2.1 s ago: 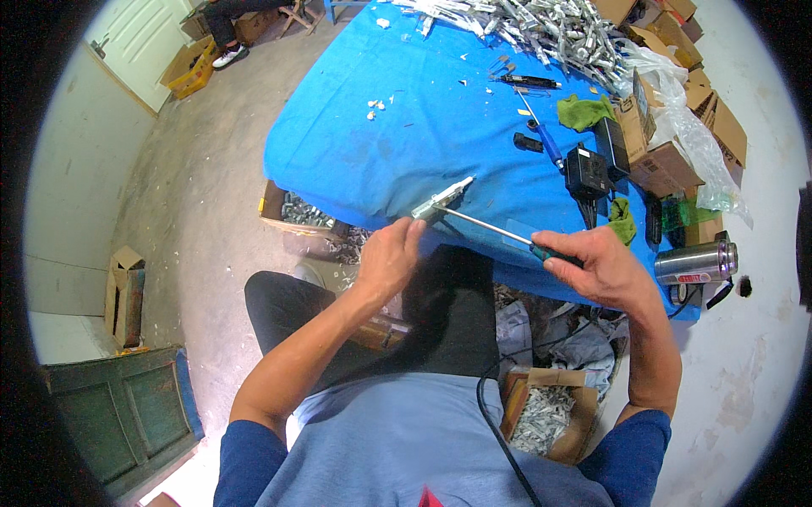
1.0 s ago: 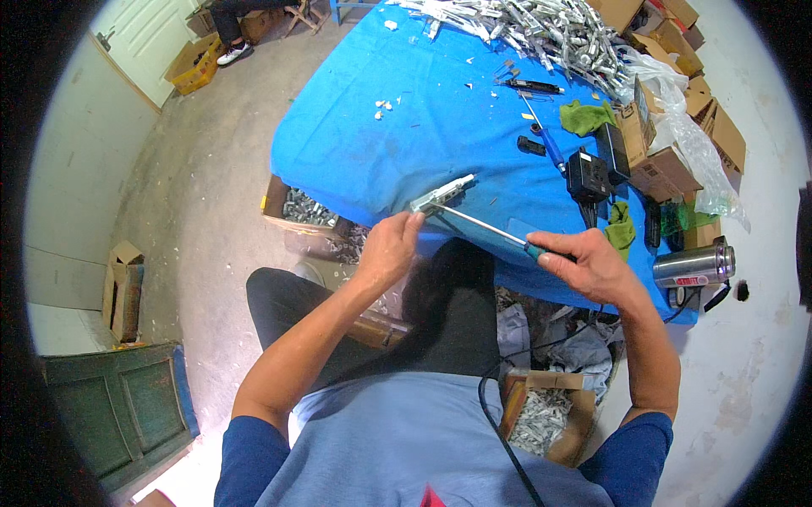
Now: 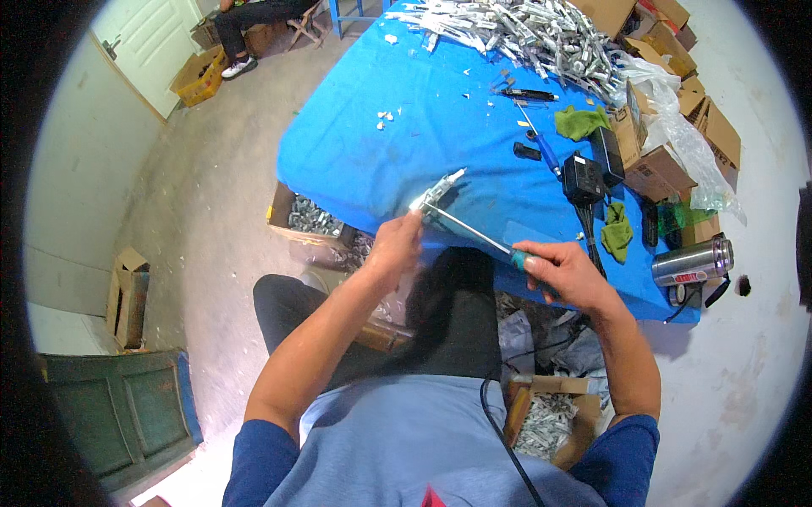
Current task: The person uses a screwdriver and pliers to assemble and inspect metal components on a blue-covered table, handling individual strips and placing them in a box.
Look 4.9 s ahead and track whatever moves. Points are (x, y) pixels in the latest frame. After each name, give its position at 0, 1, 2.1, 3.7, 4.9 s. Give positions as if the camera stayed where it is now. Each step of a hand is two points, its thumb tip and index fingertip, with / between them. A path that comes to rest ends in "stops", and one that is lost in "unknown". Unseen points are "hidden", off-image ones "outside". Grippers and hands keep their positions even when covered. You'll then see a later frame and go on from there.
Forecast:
teal-handled screwdriver: (501, 248) (509, 178) stops
metal motor component with white plastic stem: (431, 196) (419, 264) (415, 300) (424, 310) (446, 330)
left hand: (418, 209)/(418, 234) (396, 245)/(402, 284) (405, 308)/(420, 336) (410, 316)/(410, 347) (436, 340)/(422, 371)
right hand: (529, 264)/(517, 253) (437, 274)/(440, 254) (421, 296)/(415, 302) (422, 297)/(435, 301) (461, 338)/(458, 311)

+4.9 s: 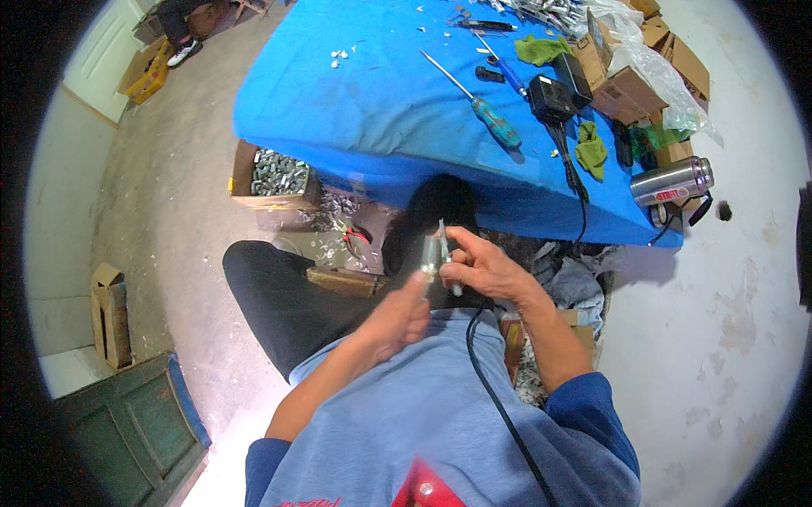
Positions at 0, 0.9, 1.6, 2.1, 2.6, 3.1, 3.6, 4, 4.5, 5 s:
red-handled pliers: (353, 236) (353, 236) (353, 236) (353, 236) (353, 236) (358, 240) (352, 232) (386, 261) (358, 228) (344, 236)
metal motor component with white plastic stem: (429, 260) (395, 259) (329, 243) (336, 242) (350, 259) (348, 261) (349, 261) (352, 255) (334, 244) (330, 259)
left hand: (420, 272)/(411, 309) (382, 268)/(376, 309) (325, 255)/(333, 282) (332, 253)/(336, 270) (341, 272)/(350, 284) (339, 269)/(343, 284) (341, 266)/(346, 282) (344, 269)/(355, 284) (332, 255)/(340, 285) (332, 276)/(357, 287)
right hand: (446, 267)/(438, 240) (529, 281)/(525, 277) (372, 234)/(375, 233) (380, 253)/(377, 247) (374, 254)/(372, 247) (376, 253)/(375, 244) (368, 247)/(367, 241) (396, 267)/(400, 267) (362, 228)/(367, 236) (338, 254)/(333, 265)

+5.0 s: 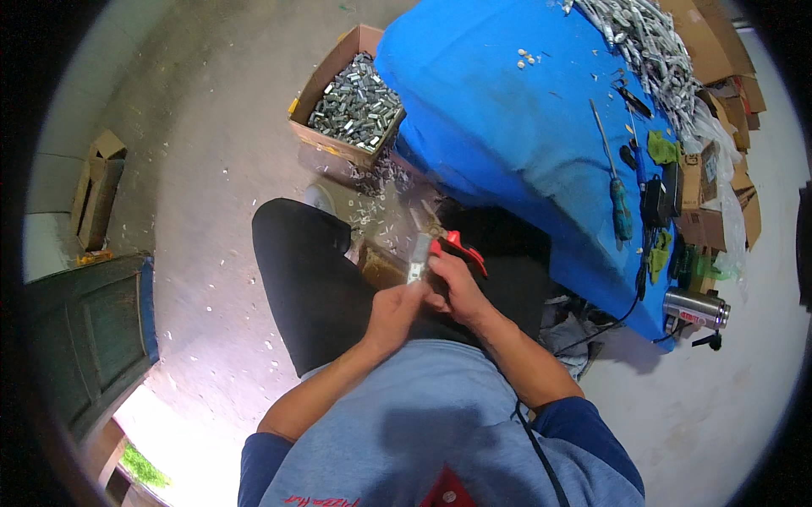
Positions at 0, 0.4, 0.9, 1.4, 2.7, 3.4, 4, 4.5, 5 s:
red-handled pliers: (452, 248) (600, 190) (599, 172) stops
metal motor component with white plastic stem: (417, 261) (467, 279) (472, 273) (518, 285) (483, 295) (454, 278) (444, 245) (426, 286) (440, 292)
left hand: (417, 282)/(434, 300) (460, 310)/(448, 331) (469, 304)/(455, 328) (509, 335)/(488, 344) (475, 276)/(461, 279) (439, 261)/(433, 267) (373, 249)/(380, 261) (409, 264)/(404, 275) (431, 281)/(415, 278)
right hand: (431, 261)/(420, 269) (581, 203)/(580, 211) (543, 242)/(550, 230) (528, 290)/(506, 281) (496, 291)/(497, 310) (460, 276)/(470, 293) (448, 257)/(443, 263) (433, 297)/(435, 301) (446, 299)/(454, 307)

